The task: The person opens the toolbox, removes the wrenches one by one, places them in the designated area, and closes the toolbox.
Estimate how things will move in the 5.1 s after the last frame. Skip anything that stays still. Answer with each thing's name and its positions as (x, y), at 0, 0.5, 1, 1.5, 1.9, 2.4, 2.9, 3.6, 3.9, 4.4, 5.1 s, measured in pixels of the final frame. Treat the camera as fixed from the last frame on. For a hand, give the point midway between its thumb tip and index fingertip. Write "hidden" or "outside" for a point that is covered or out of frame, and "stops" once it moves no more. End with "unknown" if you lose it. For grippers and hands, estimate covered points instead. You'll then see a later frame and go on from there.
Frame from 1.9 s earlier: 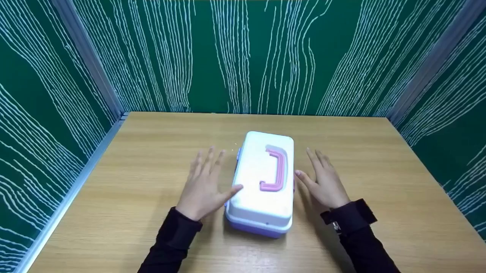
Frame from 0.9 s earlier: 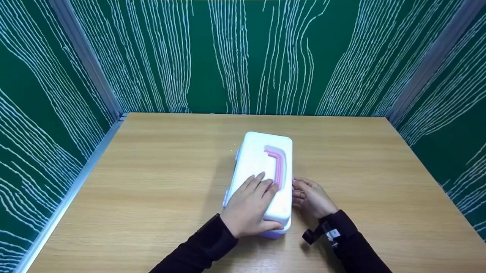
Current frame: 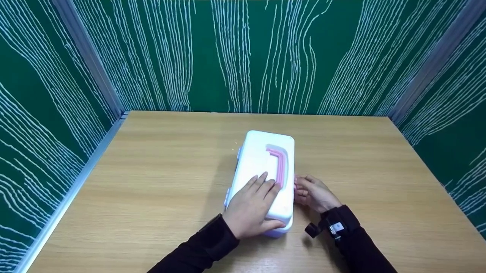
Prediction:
right hand: (304, 178) (305, 177) (309, 174) (314, 176) (308, 184) (301, 186) (299, 188) (305, 176) (302, 176) (302, 177) (299, 180)

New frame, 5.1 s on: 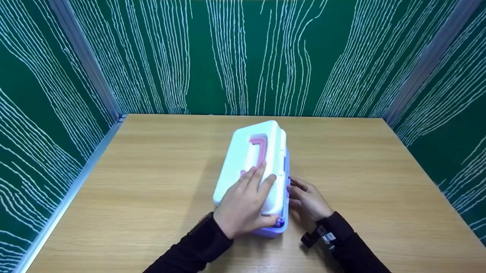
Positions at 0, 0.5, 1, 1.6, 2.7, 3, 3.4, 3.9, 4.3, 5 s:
purple toolbox with white lid: (254, 180) (253, 179) (251, 179) (239, 178) (232, 182) stops
left hand: (286, 195) (271, 183) (240, 164) (198, 161) (180, 177) (180, 186) (184, 193) (185, 193) (172, 167) (206, 144)

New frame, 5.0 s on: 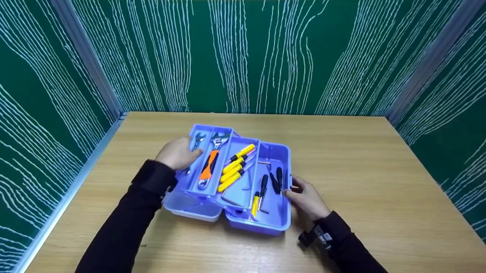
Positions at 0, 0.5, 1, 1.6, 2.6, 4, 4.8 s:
silver open-ended wrench: (193, 152) (193, 154) (193, 154) (192, 154) (198, 134) (271, 172) (324, 159)
left hand: (207, 143) (206, 154) (207, 153) (206, 155) (207, 137) (275, 179) (196, 153)
right hand: (294, 181) (294, 181) (294, 181) (294, 180) (305, 162) (281, 175) (331, 159)

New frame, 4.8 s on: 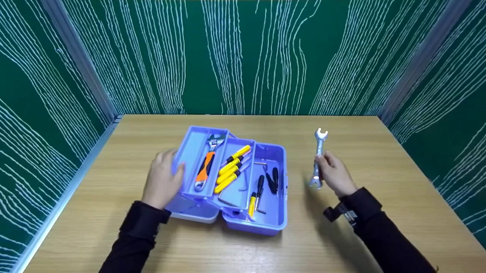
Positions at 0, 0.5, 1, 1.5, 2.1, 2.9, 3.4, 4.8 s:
silver open-ended wrench: (318, 159) (324, 164) (321, 174) (320, 176) (318, 174) stops
left hand: (191, 155) (184, 162) (183, 162) (184, 162) (184, 163) (184, 163) (184, 163) (208, 144)
right hand: (325, 159) (332, 162) (329, 171) (328, 174) (327, 176) (326, 168) (303, 163) (290, 179)

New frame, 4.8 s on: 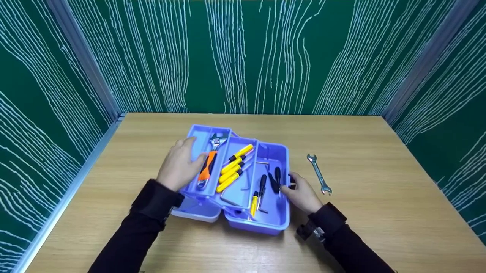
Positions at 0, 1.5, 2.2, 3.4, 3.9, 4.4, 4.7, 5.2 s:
orange-handled adjustable wrench: (210, 161) (209, 159) (200, 151) (264, 163) (272, 168) (291, 166) (317, 161) (349, 161)
left hand: (211, 143) (222, 163) (222, 153) (271, 167) (279, 173) (264, 167) (227, 156) (192, 153)

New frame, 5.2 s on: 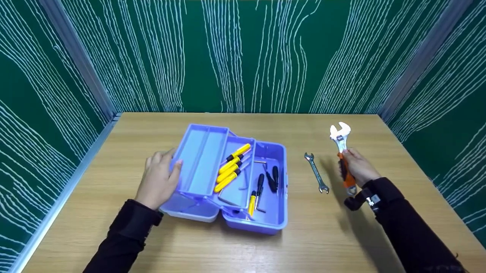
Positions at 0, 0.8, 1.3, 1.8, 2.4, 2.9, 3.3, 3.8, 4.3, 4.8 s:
orange-handled adjustable wrench: (345, 159) (356, 169) (356, 172) (353, 171) stops
left hand: (189, 153) (183, 162) (182, 163) (182, 164) (182, 163) (182, 163) (182, 163) (182, 163) (182, 163) (173, 171)
right hand: (350, 151) (362, 160) (361, 163) (361, 167) (359, 172) (359, 164) (333, 153) (294, 170) (291, 174) (291, 175)

